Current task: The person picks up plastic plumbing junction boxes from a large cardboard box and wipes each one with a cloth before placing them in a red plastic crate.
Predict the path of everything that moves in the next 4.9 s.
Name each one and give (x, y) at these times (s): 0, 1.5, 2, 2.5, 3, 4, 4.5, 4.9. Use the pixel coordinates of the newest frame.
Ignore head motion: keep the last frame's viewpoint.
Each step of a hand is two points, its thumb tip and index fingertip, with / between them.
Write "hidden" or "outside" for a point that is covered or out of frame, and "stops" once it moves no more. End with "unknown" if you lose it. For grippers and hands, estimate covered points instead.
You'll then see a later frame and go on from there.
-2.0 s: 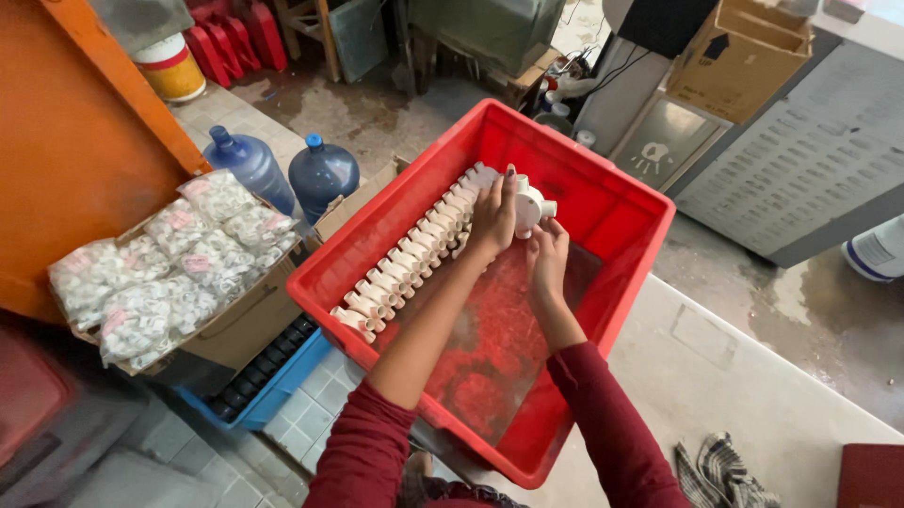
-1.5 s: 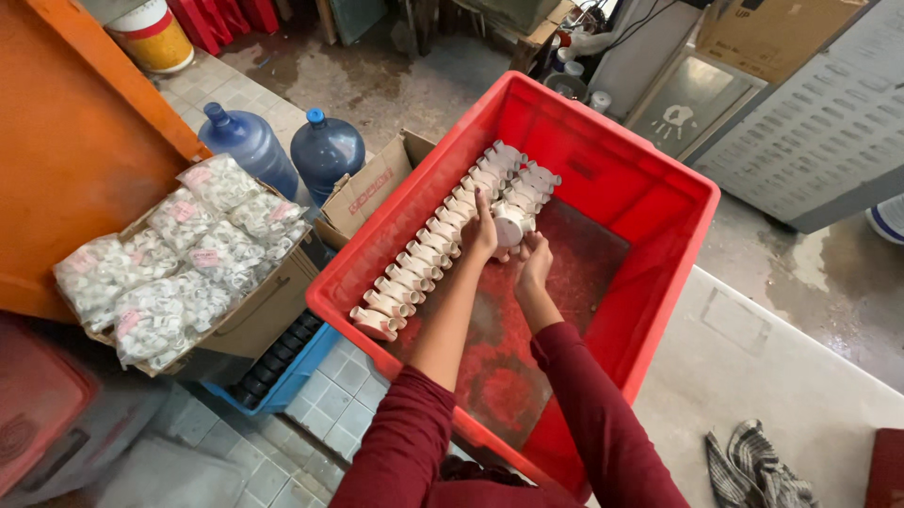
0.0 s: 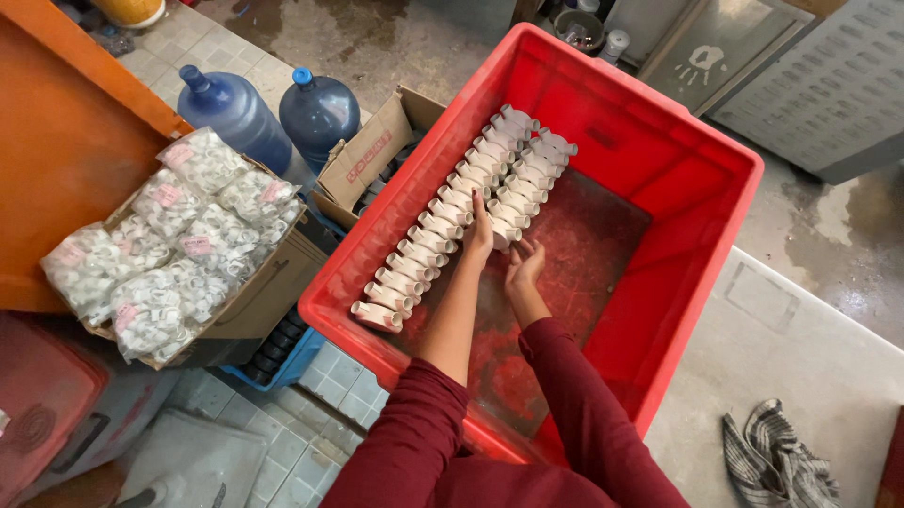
white plastic junction box: hidden hidden hidden outside outside (779, 470) (701, 463) (705, 466)
black and white checked cloth: (780, 461) (780, 461) (780, 461) (780, 461) (780, 461) (780, 461) (780, 461) (772, 479)
left hand: (477, 188)/(487, 216) outside outside outside outside (788, 458)/(761, 449) (695, 462)/(669, 444) (690, 500)/(698, 442)
right hand: (541, 240)/(534, 238) outside outside outside outside (757, 498)/(806, 489) (699, 495)/(726, 474) (735, 456)/(742, 439)

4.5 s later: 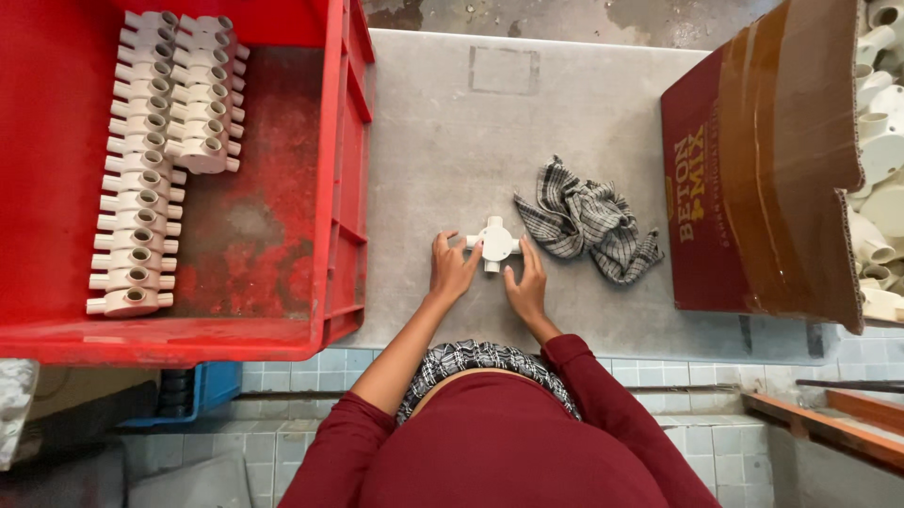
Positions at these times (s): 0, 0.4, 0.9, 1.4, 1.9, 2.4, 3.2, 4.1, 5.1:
left hand: (481, 244)/(467, 243) (496, 277)/(482, 227) (491, 272)/(485, 228) (493, 271)/(468, 214) (490, 271)/(474, 215) (492, 272)/(484, 226) (491, 270)/(478, 215) (484, 271)/(477, 218) (493, 269)/(491, 223)
right hand: (507, 269)/(519, 238) (530, 220)/(527, 203) (495, 267)/(484, 253) (489, 268)/(484, 238) (481, 247)/(483, 216) (523, 232)/(518, 228) (494, 251)/(485, 234) (476, 266)/(485, 230) (513, 230)/(505, 218)

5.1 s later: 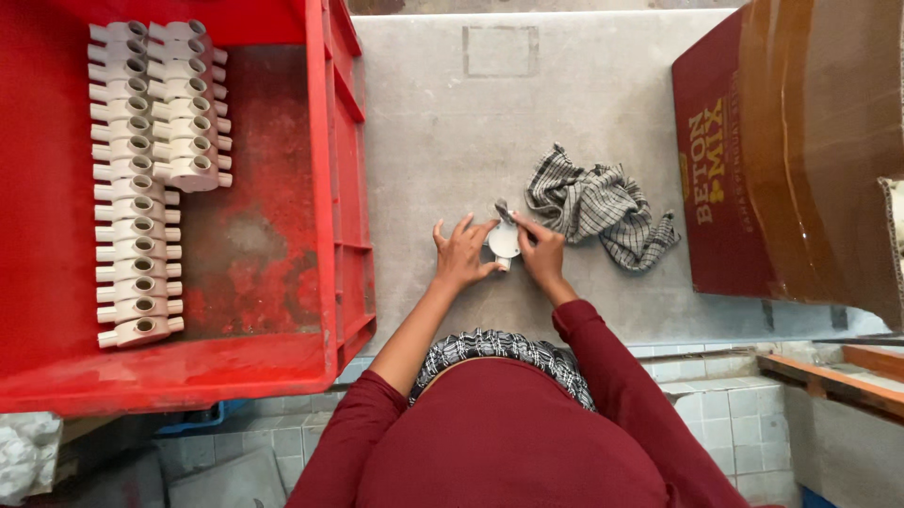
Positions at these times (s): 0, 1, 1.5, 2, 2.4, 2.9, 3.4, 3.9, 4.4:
left hand: (501, 269)/(496, 222) (499, 270)/(487, 230) (504, 273)/(474, 230) (484, 263)/(488, 218) (486, 269)/(482, 229) (490, 281)/(480, 219) (495, 263)/(498, 223) stops
right hand: (519, 228)/(510, 217) (514, 232)/(506, 221) (540, 233)/(536, 228) (517, 260)/(504, 253) (488, 241)/(483, 234) (554, 236)/(548, 227) (521, 251)/(518, 239) (516, 264)/(515, 246) (496, 257)/(488, 246)

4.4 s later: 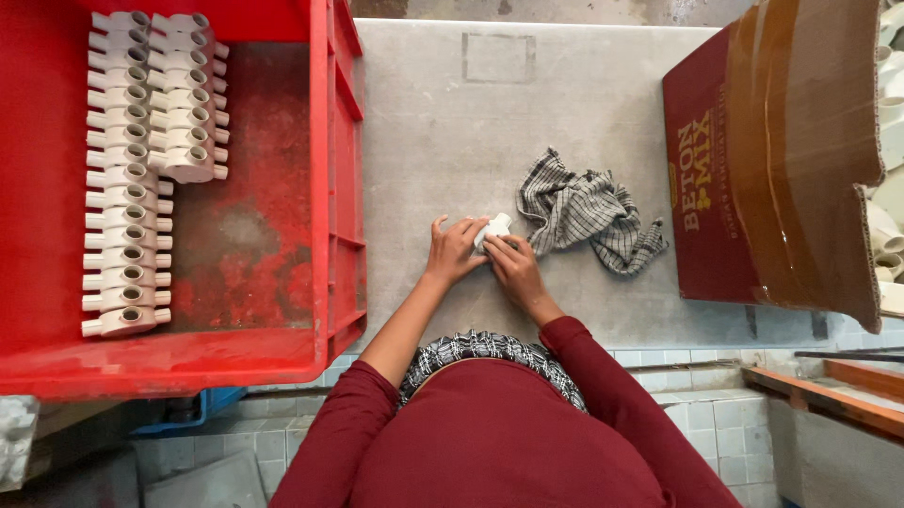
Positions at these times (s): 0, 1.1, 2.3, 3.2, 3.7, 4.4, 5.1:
left hand: (489, 258)/(488, 220) (491, 258)/(480, 212) (479, 263)/(457, 201) (480, 252)/(477, 222) (480, 253)/(477, 224) (478, 263)/(474, 223) (483, 258)/(471, 217)
right hand: (489, 254)/(481, 242) (499, 212)/(489, 209) (485, 215)/(481, 211) (480, 217)/(477, 214) (488, 213)/(489, 210) (493, 210)/(493, 209) (510, 224)/(510, 223)

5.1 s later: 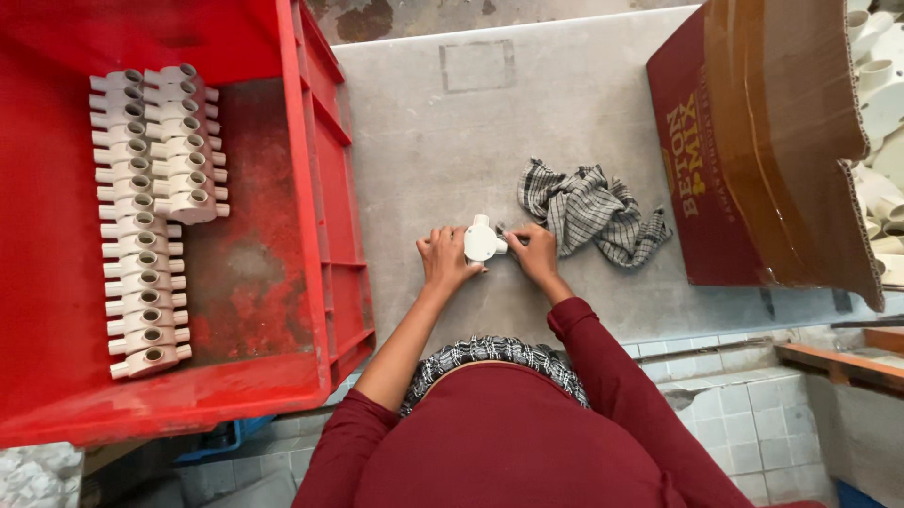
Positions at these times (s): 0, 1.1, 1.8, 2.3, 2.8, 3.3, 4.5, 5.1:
white plastic junction box: (482, 241) (484, 248) (480, 245) (476, 248) (480, 250) (499, 258) (462, 260) (461, 253)
black and white checked cloth: (590, 210) (590, 211) (588, 209) (582, 209) (576, 211) (590, 209) (569, 214) (552, 216)
left hand: (481, 270)/(465, 231) (479, 270)/(475, 233) (479, 271)/(474, 230) (473, 275)/(452, 220) (476, 275)/(462, 231) (504, 277)/(500, 231) (465, 291)/(441, 248) (465, 286)/(442, 243)
right hand: (505, 233)/(505, 231) (490, 215)/(495, 214) (481, 223)/(482, 222) (473, 223)/(470, 223) (506, 263)/(494, 257) (533, 250)/(526, 240) (469, 268)/(457, 261) (456, 286)/(443, 262)

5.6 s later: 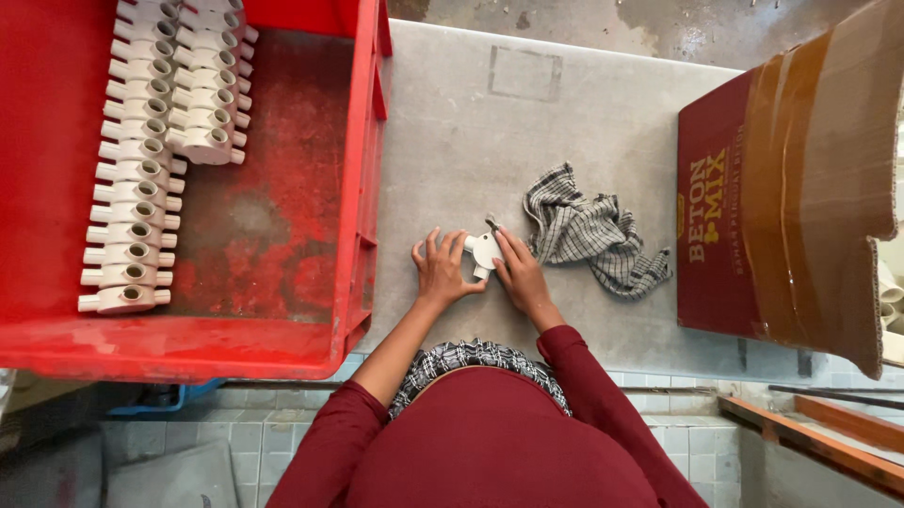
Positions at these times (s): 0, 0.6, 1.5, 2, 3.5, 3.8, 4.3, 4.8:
black and white checked cloth: (590, 230) (586, 231) (596, 237) (602, 237) (590, 241) (588, 240) (591, 242) (598, 250)
right hand: (493, 258)/(494, 230) (492, 263)/(481, 243) (503, 262)/(490, 244) (523, 254)/(512, 241) (477, 292)/(473, 264) (471, 286)/(468, 256) (499, 264)/(513, 227) (525, 268)/(539, 245)

